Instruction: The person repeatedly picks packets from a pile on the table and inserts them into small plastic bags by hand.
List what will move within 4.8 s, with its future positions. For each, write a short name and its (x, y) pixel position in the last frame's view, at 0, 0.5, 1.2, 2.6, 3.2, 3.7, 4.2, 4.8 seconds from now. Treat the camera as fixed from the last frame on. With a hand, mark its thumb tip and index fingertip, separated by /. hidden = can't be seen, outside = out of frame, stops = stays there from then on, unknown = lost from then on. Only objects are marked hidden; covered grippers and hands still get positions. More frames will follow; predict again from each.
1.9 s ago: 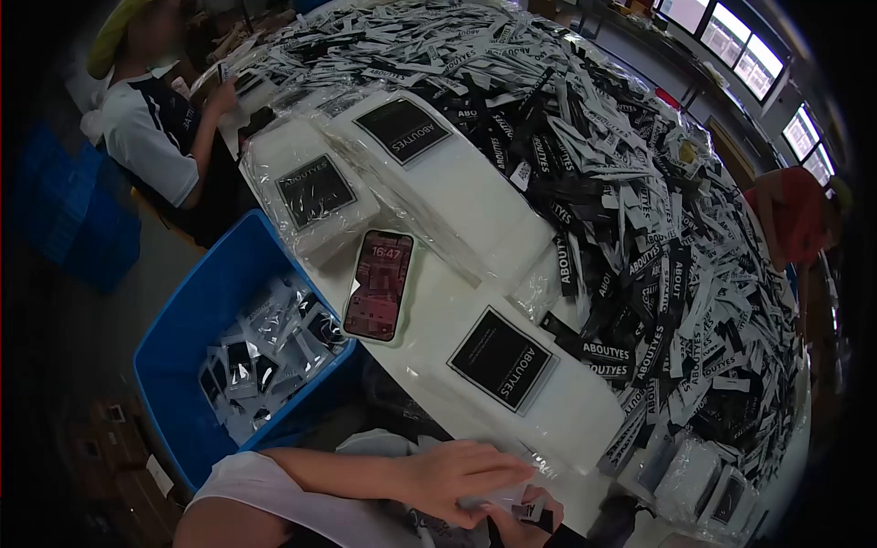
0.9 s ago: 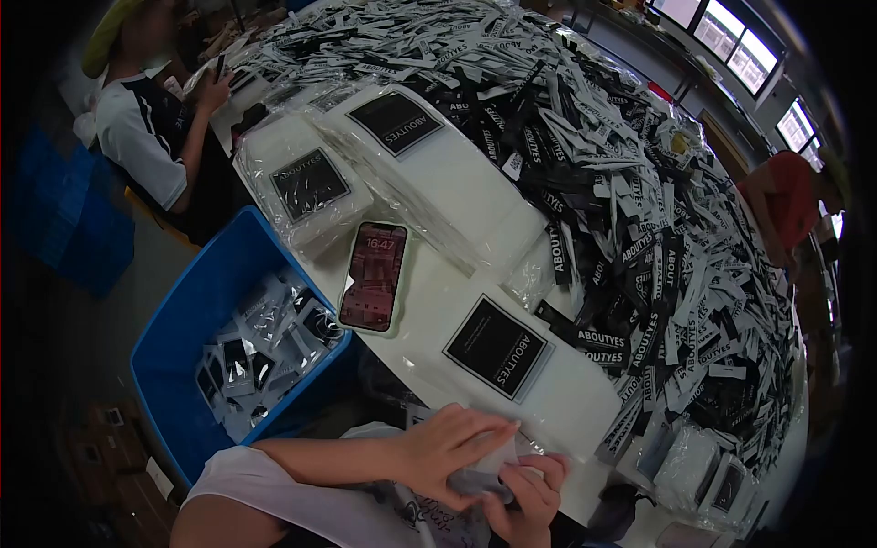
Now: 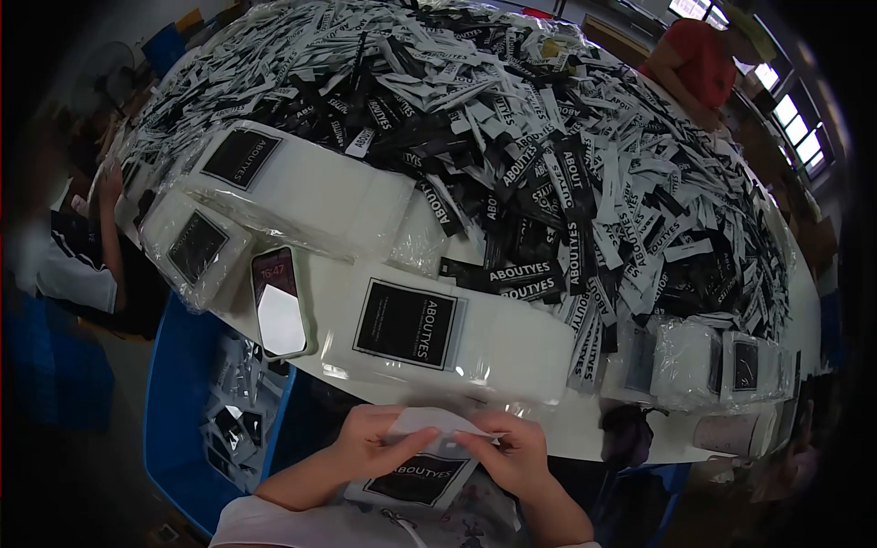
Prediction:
frosted plastic bag with black label: (421, 459) (221, 416) hidden hidden hidden hidden hidden hidden
frosted plastic bag with black label: (436, 330) (436, 330) (436, 332) (413, 450) (418, 446) (437, 455) (444, 459) hidden
bunch of black and white packets: hidden hidden (646, 224) (497, 486) (510, 466) (463, 459) hidden hidden
left hand: (427, 438)/(432, 427) (309, 457)/(310, 411) (465, 396)/(482, 361) (462, 490)/(490, 443) (470, 480)/(476, 409) (459, 489)/(474, 400) (457, 455)/(459, 445) (303, 456)/(302, 404)
right hand: (459, 440)/(459, 427) (525, 287)/(522, 260) (633, 219)/(639, 218) (470, 478)/(491, 471) (505, 463)/(492, 428) (465, 479)/(461, 465) (485, 449)/(490, 437) (584, 303)/(595, 304)

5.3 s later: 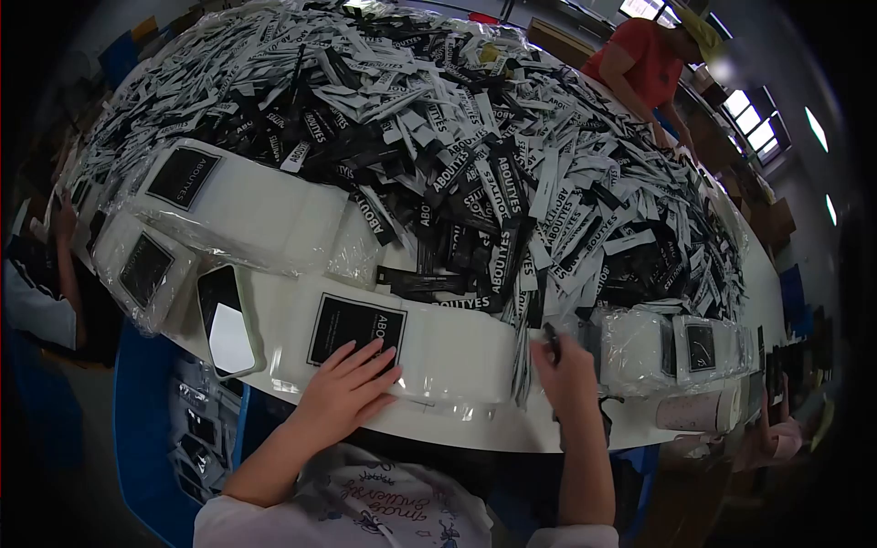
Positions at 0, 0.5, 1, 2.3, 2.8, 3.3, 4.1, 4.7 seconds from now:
frosted plastic bag with black label: (384, 337) (384, 369) (383, 376) (363, 436) (375, 448) (366, 447) (408, 446) hidden
bunch of black and white packets: (552, 342) (590, 449) (560, 441) (562, 455) (430, 463) hidden hidden hidden
left hand: (390, 400)/(395, 371) (393, 416)/(398, 399) (397, 423)/(406, 411) (403, 469)/(409, 410) (414, 480)/(405, 410) (421, 489)/(430, 422) (408, 457)/(411, 435) (252, 469)/(253, 449)
right hand: (536, 348)/(551, 345) (597, 436)/(584, 426) (558, 429)/(548, 426) (532, 454)/(527, 453) (425, 479)/(423, 445) (425, 476)/(419, 460) (437, 450)/(440, 435) (529, 349)/(538, 339)

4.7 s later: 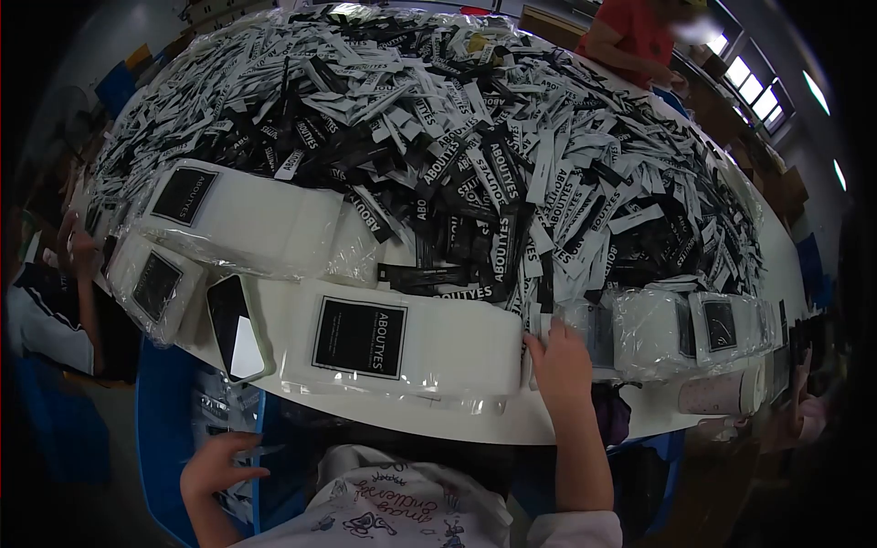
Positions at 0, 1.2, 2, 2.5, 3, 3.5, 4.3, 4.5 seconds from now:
frosted plastic bag with black label: (386, 341) (383, 334) (374, 426) (403, 447) (391, 454) (392, 444) (407, 446) (405, 445)
bunch of black and white packets: (539, 329) (567, 423) (462, 458) (475, 444) (471, 445) (435, 444) hidden hidden
left hand: (265, 469)/(266, 450) (389, 382)/(395, 353) (444, 455)/(444, 406) (428, 470)/(434, 414) (443, 486)/(409, 396) (426, 474)/(396, 380) (421, 463)/(416, 391) (418, 471)/(416, 389)
right hand: (537, 338)/(546, 327) (562, 410)/(559, 407) (428, 456)/(436, 438) (438, 456)/(457, 445) (444, 455)/(421, 410) (434, 464)/(443, 436) (436, 475)/(425, 459) (438, 471)/(427, 456)

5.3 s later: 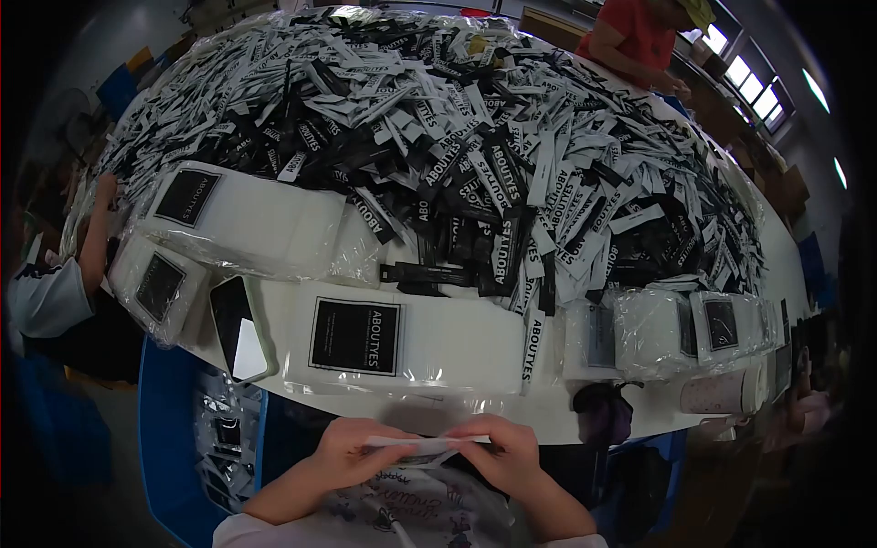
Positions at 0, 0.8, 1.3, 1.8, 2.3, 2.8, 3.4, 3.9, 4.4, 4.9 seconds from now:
frosted plastic bag with black label: (384, 340) (384, 340) (384, 340) (376, 349) (402, 397) hidden hidden (385, 435) (403, 439) (418, 452)
bunch of black and white packets: hidden (519, 227) (539, 233) (592, 437) (503, 420) (518, 434) (545, 461) hidden hidden hidden
left hand: (405, 453)/(409, 441) (345, 455)/(352, 426) (396, 388)/(401, 357) (385, 393)/(392, 373) (435, 456)/(440, 431) (425, 480)/(440, 431) (446, 472)/(424, 401) (430, 475)/(414, 393) (416, 460)/(421, 399) (423, 454)/(424, 442)
right hand: (456, 444)/(456, 429) (516, 225)/(527, 220) (523, 231)/(539, 227) (587, 424)/(582, 417) (462, 419)/(487, 391) (428, 466)/(456, 405) (503, 458)/(478, 447) (424, 474)/(426, 448) (436, 459)/(428, 443) (449, 453)/(451, 434)

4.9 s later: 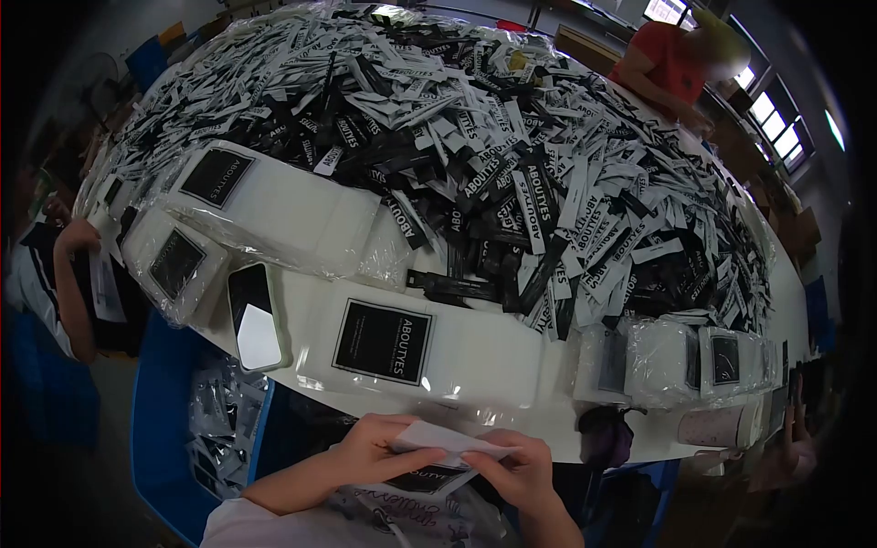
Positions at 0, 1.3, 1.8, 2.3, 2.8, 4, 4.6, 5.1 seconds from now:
frosted plastic bag with black label: (408, 348) (408, 348) (408, 348) (413, 348) (420, 386) (388, 430) (404, 443) (402, 445)
bunch of black and white packets: hidden (635, 379) (601, 406) (562, 408) (559, 429) (486, 466) (448, 451) hidden
left hand: (439, 461)/(441, 449) (355, 449)/(371, 406) (418, 398)/(432, 370) (408, 393)/(418, 377) (436, 447)/(459, 436) (439, 463)/(431, 389) (430, 484)/(429, 398) (416, 469)/(422, 386)
right hand: (463, 462)/(467, 443) (616, 371)/(630, 360) (576, 389)/(608, 388) (596, 420)/(587, 410) (533, 428)/(537, 424) (485, 460)/(445, 439) (455, 456)/(494, 400) (441, 458)/(438, 438)

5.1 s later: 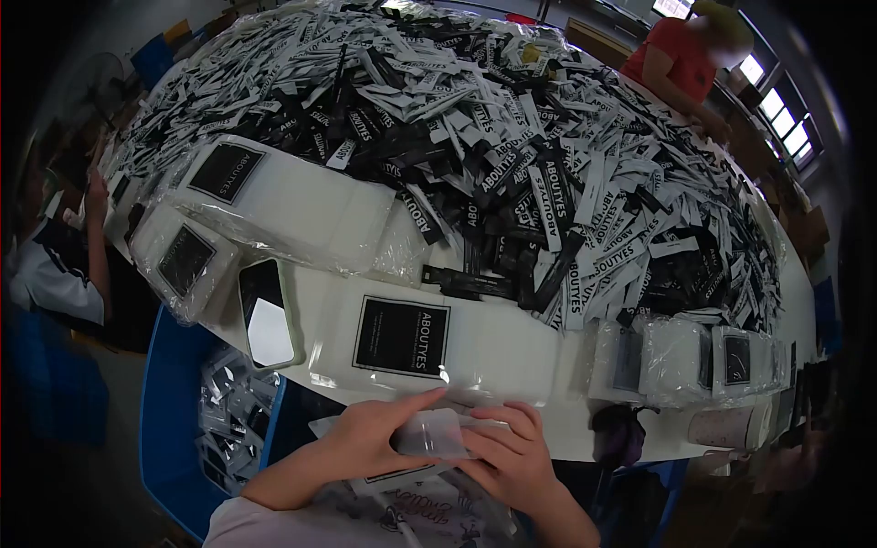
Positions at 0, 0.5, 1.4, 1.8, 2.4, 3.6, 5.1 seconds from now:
frosted plastic bag with black label: (418, 445) (427, 454) (442, 471) (289, 468) hidden hidden hidden
frosted plastic bag with black label: (428, 341) (428, 341) (428, 341) (428, 341) (431, 344) (490, 418) (443, 411)
bunch of black and white packets: hidden hidden hidden hidden hidden (616, 407) (526, 436)
left hand: (431, 468)/(438, 385) (435, 471)/(445, 420) (429, 475)/(442, 465) (279, 481)/(287, 472) (406, 429)/(420, 399) (506, 443)/(506, 428) (491, 459)/(518, 412)
right hand: (457, 458)/(455, 438) (459, 475)/(459, 458) (469, 474)/(471, 459) (375, 513)/(363, 493) (453, 336)/(461, 295) (597, 405)/(612, 368) (490, 429)/(494, 423)

